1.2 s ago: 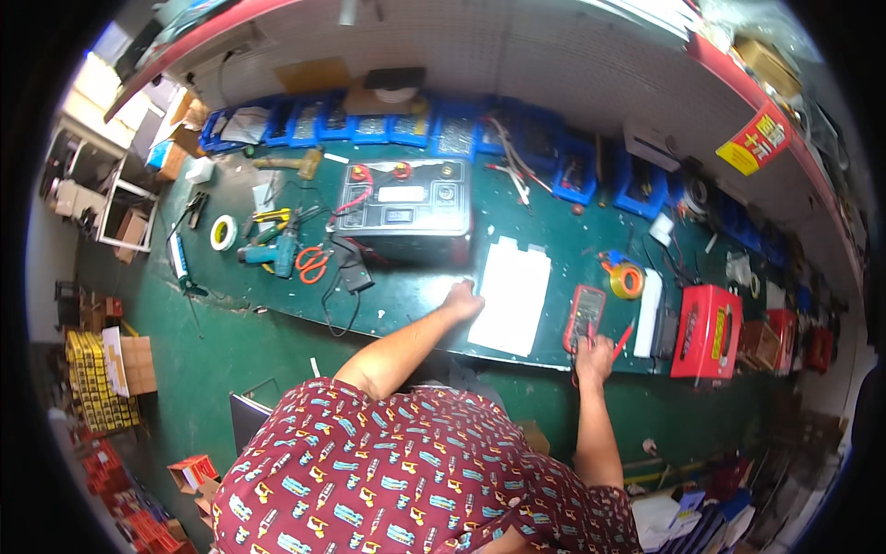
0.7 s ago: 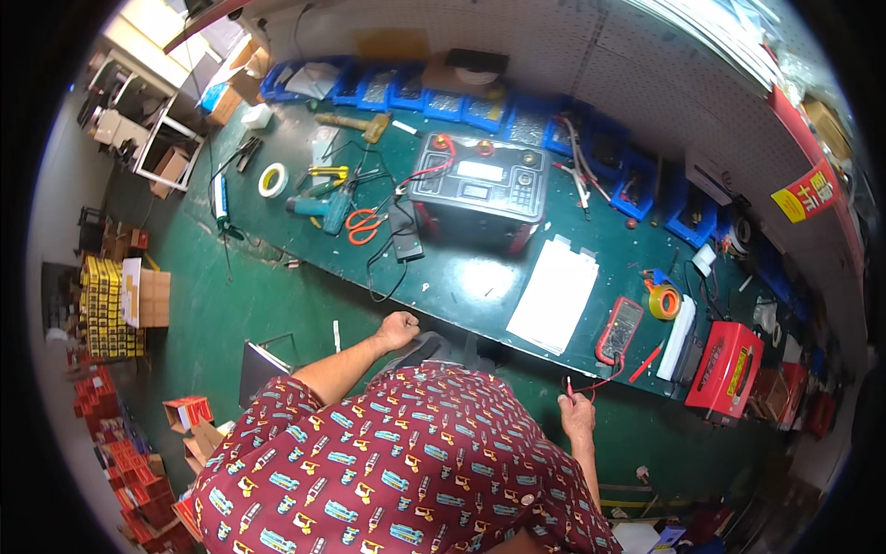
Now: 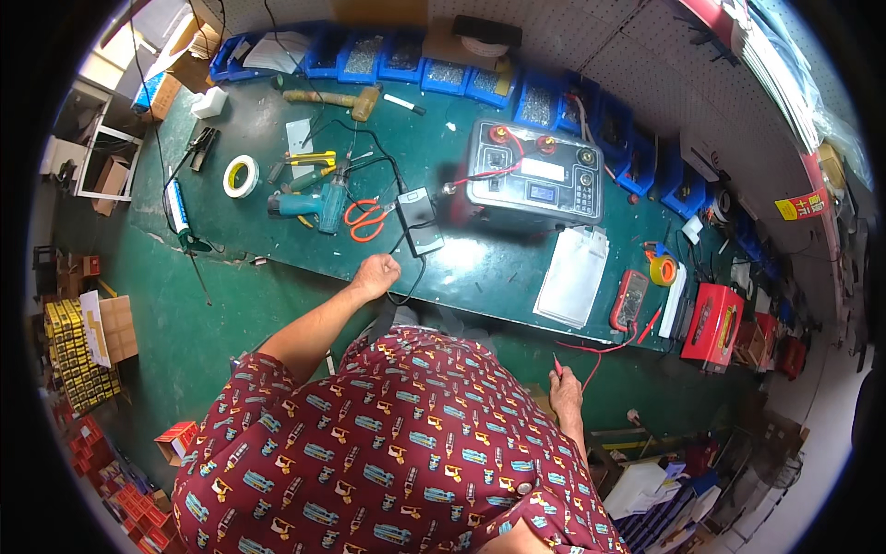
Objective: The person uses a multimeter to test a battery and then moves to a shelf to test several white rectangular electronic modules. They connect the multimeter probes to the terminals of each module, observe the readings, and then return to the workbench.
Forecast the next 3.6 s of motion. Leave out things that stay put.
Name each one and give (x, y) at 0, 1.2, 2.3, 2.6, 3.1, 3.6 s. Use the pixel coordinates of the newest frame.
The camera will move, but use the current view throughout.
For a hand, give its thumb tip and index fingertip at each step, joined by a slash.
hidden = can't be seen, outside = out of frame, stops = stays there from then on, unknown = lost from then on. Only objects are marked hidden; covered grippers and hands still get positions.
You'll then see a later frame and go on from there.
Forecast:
red multimeter probe: (558, 368) (648, 344) (644, 337) stops
white tape roll: (483, 46) (483, 46) (483, 46) (483, 46) (479, 49) (427, 70)
flat black rectangular device: (487, 29) (487, 29) (487, 29) (487, 29) (496, 36) (427, 27)
left hand: (397, 272)/(394, 272) (373, 295)/(371, 298) (419, 113)/(410, 87) (488, 56)/(482, 29) (481, 47)/(491, 31) (421, 46)/(423, 38)
right hand: (552, 372)/(560, 375) (657, 327)/(682, 321) (543, 356)/(540, 359) (514, 370)/(510, 374) (491, 399)/(486, 403) (536, 362)/(533, 361)

